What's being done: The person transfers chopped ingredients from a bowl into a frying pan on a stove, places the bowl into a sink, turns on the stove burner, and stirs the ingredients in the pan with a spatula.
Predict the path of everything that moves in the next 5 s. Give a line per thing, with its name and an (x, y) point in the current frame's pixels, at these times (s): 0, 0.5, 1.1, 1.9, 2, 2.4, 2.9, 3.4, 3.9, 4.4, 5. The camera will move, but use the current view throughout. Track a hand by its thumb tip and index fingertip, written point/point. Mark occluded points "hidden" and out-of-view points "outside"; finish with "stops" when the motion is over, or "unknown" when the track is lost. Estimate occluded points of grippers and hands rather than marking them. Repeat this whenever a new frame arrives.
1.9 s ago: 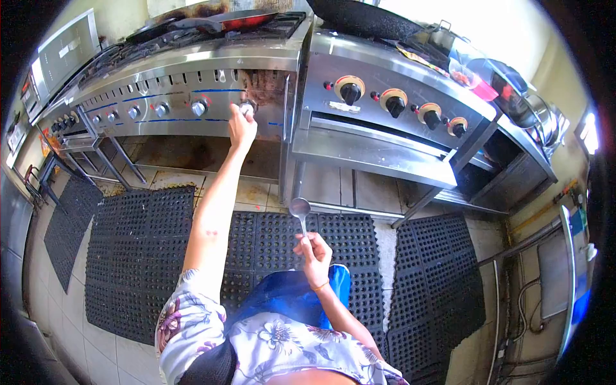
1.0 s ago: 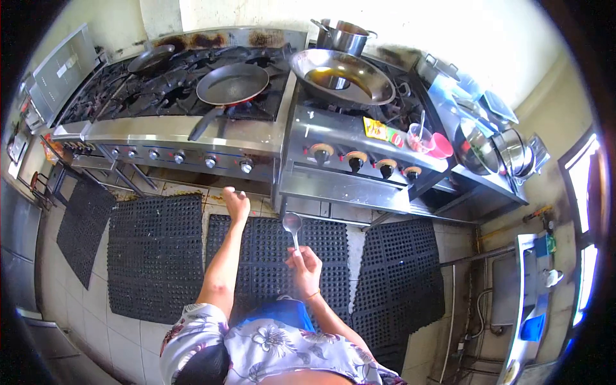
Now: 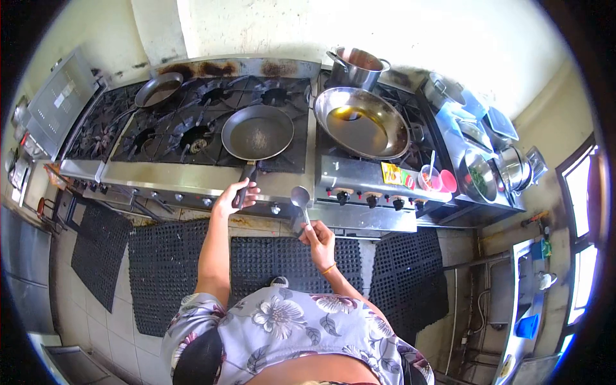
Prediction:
dark frying pan with red underside: (257, 134) (256, 132) (256, 127) (272, 129) (274, 129) (275, 128) (268, 130) (262, 127) (263, 131) stops
metal spoon: (304, 210) (303, 201) (327, 216) (352, 229) (351, 229) (342, 224) (334, 217) stops
left hand: (246, 177)/(253, 185) (258, 180)/(253, 185) (267, 182)/(263, 185) (286, 178)/(279, 184) (287, 179)/(280, 186) (283, 178)/(277, 184) (280, 185)/(275, 186) stops
right hand: (307, 226)/(303, 227) (305, 218)/(300, 220) (328, 234)/(322, 234) (352, 246)/(346, 245) (351, 245)/(345, 245) (343, 240)/(337, 239) (335, 234)/(330, 233) stops

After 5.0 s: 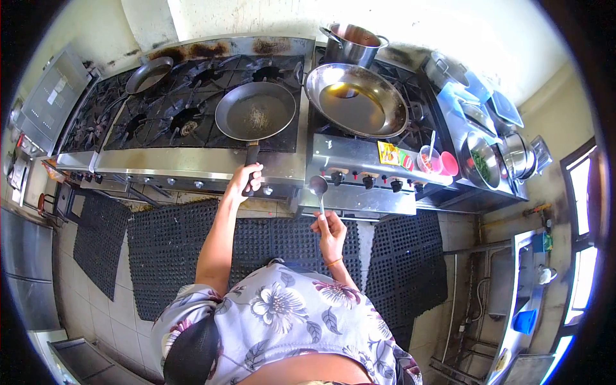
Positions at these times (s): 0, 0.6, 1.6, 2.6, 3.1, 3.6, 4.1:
dark frying pan with red underside: (255, 113) (256, 112) (236, 97) (242, 76) (256, 73) (265, 74) (269, 75)
metal spoon: (321, 197) (320, 197) (300, 181) (311, 123) (302, 84) (305, 80) (302, 92)
left hand: (261, 165)/(258, 166) (260, 165)/(258, 167) (247, 158)/(242, 159) (252, 141)/(247, 142) (265, 138)/(260, 140) (277, 140)/(271, 141) (284, 141)/(277, 143)
right hand: (322, 214)/(316, 215) (321, 215)/(315, 215) (300, 199)/(295, 201) (320, 139)/(319, 139) (319, 90)/(319, 91) (311, 93)/(314, 87) (306, 102)/(311, 97)

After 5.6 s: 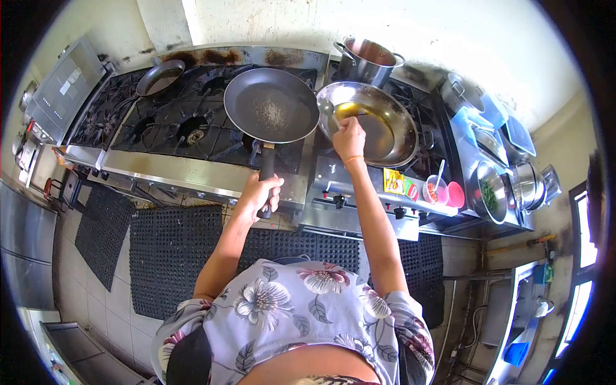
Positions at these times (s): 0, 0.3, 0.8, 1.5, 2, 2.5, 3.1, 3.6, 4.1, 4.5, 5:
dark frying pan with red underside: (271, 107) (272, 107) (269, 114) (263, 127) stops
metal spoon: (332, 116) (319, 114) (314, 107) (304, 133) (314, 168) (315, 184) (314, 209) (334, 234) (407, 257) (445, 254) (459, 228)
left hand: (281, 180)/(277, 182) (282, 183)/(278, 184) (276, 184)/(272, 183) (266, 188)/(264, 189) (264, 188)/(262, 187) (261, 184)/(262, 187) (236, 183)/(258, 198) (232, 209)/(261, 213) (368, 269)/(370, 264) (421, 260)/(416, 245) (441, 210)/(439, 193)
right hand: (342, 128)/(344, 122) (326, 128)/(330, 120) (324, 125)/(326, 118) (313, 151)/(316, 145) (320, 187)/(325, 183) (320, 204)/(324, 200) (315, 230)/(319, 226) (334, 255)/(339, 252) (397, 277)/(404, 268) (438, 271)/(439, 265) (456, 244)/(456, 240)

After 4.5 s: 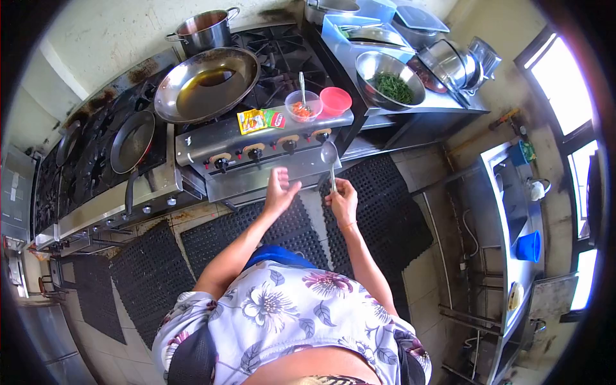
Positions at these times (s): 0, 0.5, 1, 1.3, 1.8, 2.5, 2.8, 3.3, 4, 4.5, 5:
metal spoon: (331, 167) (340, 130) (343, 110) (332, 106) (301, 114) stops
clear plastic bowl: (303, 107) (303, 107) (301, 104) (291, 116) (276, 132) (278, 132) (278, 131) (278, 131) (277, 131) (283, 157) (260, 187)
metal spoon: (302, 90) (302, 90) (300, 84) (289, 94) (272, 108) (274, 107) (274, 105) (274, 105) (275, 105) (286, 137) (278, 182)
chopped tomato and onion: (301, 111) (302, 112) (300, 109) (290, 121) (276, 137) (278, 136) (278, 135) (278, 135) (276, 135) (279, 162) (259, 192)
left hand: (299, 185)/(285, 171) (312, 121)/(296, 105) (309, 114)/(294, 110) (296, 129)/(274, 107) (282, 145)/(263, 135) (282, 145)/(265, 142) (284, 145)/(265, 142) (283, 144)/(264, 134) (282, 147)/(262, 143) (285, 181)/(265, 173) (267, 215)/(243, 210)
right hand: (333, 189)/(332, 182) (343, 148)/(344, 145) (348, 128)/(349, 123) (336, 121)/(339, 116) (307, 125)/(313, 121) (304, 127)/(314, 121) (304, 128)/(315, 121) (308, 129)/(312, 122) (310, 117)/(317, 108) (282, 117)/(291, 120) (281, 182)/(274, 182)

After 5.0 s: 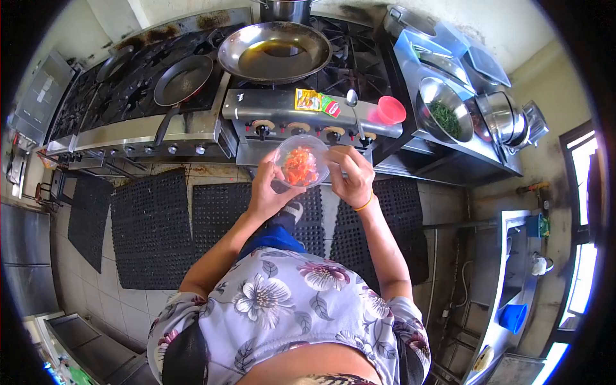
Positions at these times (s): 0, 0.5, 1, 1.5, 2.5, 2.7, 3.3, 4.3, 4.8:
clear plastic bowl: (302, 162) (258, 148) (151, 86) (147, 73) (153, 71) (154, 67) (156, 63) (150, 66) (149, 62)
metal spoon: (325, 162) (290, 139) (167, 77) (154, 65) (160, 65) (162, 67) (166, 67) (154, 70) (151, 58)
chopped tomato and onion: (300, 166) (262, 152) (164, 92) (153, 80) (162, 81) (164, 83) (172, 87) stops
left hand: (303, 189)/(282, 176) (258, 176)/(236, 165) (152, 105)/(137, 100) (146, 87)/(138, 76) (149, 75)/(152, 69) (153, 73)/(154, 67) (153, 69)/(156, 64) (144, 77)/(143, 65) (142, 75)/(134, 67)
right hand: (334, 160)/(328, 158) (307, 138)/(308, 133) (185, 75)/(180, 72) (164, 64)/(160, 61) (170, 70)/(166, 64) (172, 73)/(168, 67) (176, 72)/(173, 66) (163, 73)/(163, 66) (160, 65)/(160, 56)

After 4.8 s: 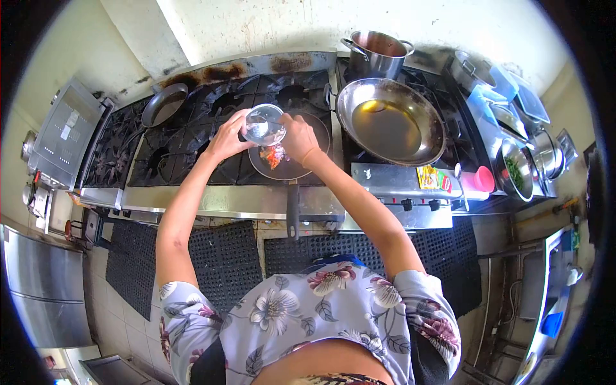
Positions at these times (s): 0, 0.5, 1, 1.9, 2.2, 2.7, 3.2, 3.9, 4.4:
metal spoon: (269, 121) (284, 127) (291, 127) (288, 127) (287, 133) (287, 128) (285, 135) (290, 138) (294, 128)
left hand: (253, 143)/(242, 131) (256, 140)/(253, 125) (261, 140)/(262, 124) (252, 129)/(259, 120) (252, 129)/(259, 120) (254, 128)/(261, 120) (254, 128)/(261, 120) (257, 135)/(264, 122) (249, 137)/(255, 124)
right hand: (285, 133)/(283, 121) (303, 132)/(295, 122) (312, 132)/(304, 124) (306, 134)/(301, 129) (306, 139)/(300, 134) (300, 142)/(297, 130) (301, 148)/(299, 135) (301, 143)/(305, 141) (305, 149)/(308, 139)

